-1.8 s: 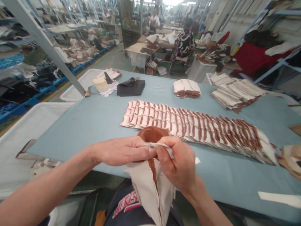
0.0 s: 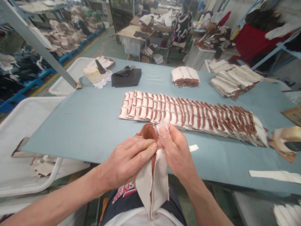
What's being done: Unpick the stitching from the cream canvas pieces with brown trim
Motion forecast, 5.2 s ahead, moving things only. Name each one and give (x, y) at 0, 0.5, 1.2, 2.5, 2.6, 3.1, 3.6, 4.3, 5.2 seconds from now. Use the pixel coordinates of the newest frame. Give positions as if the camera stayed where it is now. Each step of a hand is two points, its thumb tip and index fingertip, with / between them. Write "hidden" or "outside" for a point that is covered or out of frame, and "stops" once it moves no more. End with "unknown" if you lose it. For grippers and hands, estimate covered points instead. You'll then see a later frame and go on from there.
cream canvas piece with brown trim: (152, 172) (149, 168) (146, 159) (146, 158) (142, 159) (140, 159) (156, 165) (161, 167) (161, 174)
left hand: (148, 159)/(161, 149) (150, 148)/(153, 155) unknown
right hand: (160, 125)/(161, 140) (158, 126)/(159, 141) (157, 127)/(156, 133) (160, 120)/(158, 127) (163, 119)/(160, 125) (173, 118)/(170, 124) unknown

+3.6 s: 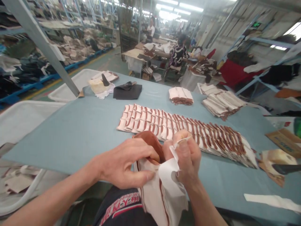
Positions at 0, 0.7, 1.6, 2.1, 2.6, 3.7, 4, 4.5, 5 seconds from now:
cream canvas piece with brown trim: (158, 182) (161, 184) (161, 192) (163, 191) (159, 187) (157, 175) (156, 172) (160, 170) (166, 172)
left hand: (148, 167)/(154, 168) (155, 177)/(159, 179) (162, 179)/(155, 182) (154, 174)/(154, 179) (156, 169)/(156, 176) (155, 161)/(152, 169) (151, 157)/(150, 162) (157, 153)/(156, 159) (157, 157)/(160, 161)

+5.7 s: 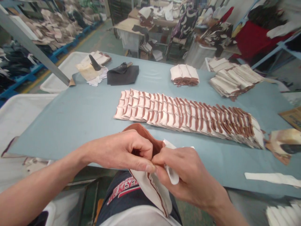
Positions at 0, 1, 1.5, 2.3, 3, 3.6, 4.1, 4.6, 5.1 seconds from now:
cream canvas piece with brown trim: (150, 175) (155, 166) (156, 175) (156, 187) (154, 192) (154, 188) (151, 172) (147, 162) (142, 163)
right hand: (157, 165)/(156, 173) (155, 155)/(164, 154) (159, 147)/(162, 147) (154, 171)/(159, 170) (154, 161)/(163, 171) (154, 157)/(161, 161) (153, 153)/(153, 155) (165, 142)/(159, 149) (151, 151)/(149, 155)

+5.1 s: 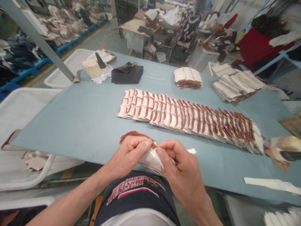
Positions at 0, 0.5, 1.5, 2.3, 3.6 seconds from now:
cream canvas piece with brown trim: (150, 159) (144, 159) (141, 154) (148, 172) (148, 166)
left hand: (152, 141)/(147, 159) (150, 143)/(141, 159) (143, 151)/(147, 156) (143, 154)/(145, 161) (142, 153)/(149, 154)
right hand: (159, 149)/(157, 153) (154, 146)/(153, 149) (152, 146)/(154, 148) (157, 145)/(155, 147) (148, 146)/(152, 157)

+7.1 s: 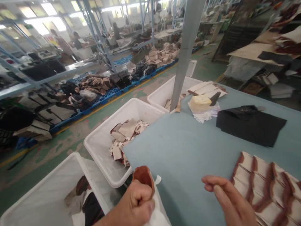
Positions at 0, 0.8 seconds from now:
cream canvas piece with brown trim: (153, 204) (119, 111)
left hand: (157, 206)/(137, 208) (110, 102)/(105, 108)
right hand: (208, 181)/(204, 181) (164, 132)/(167, 132)

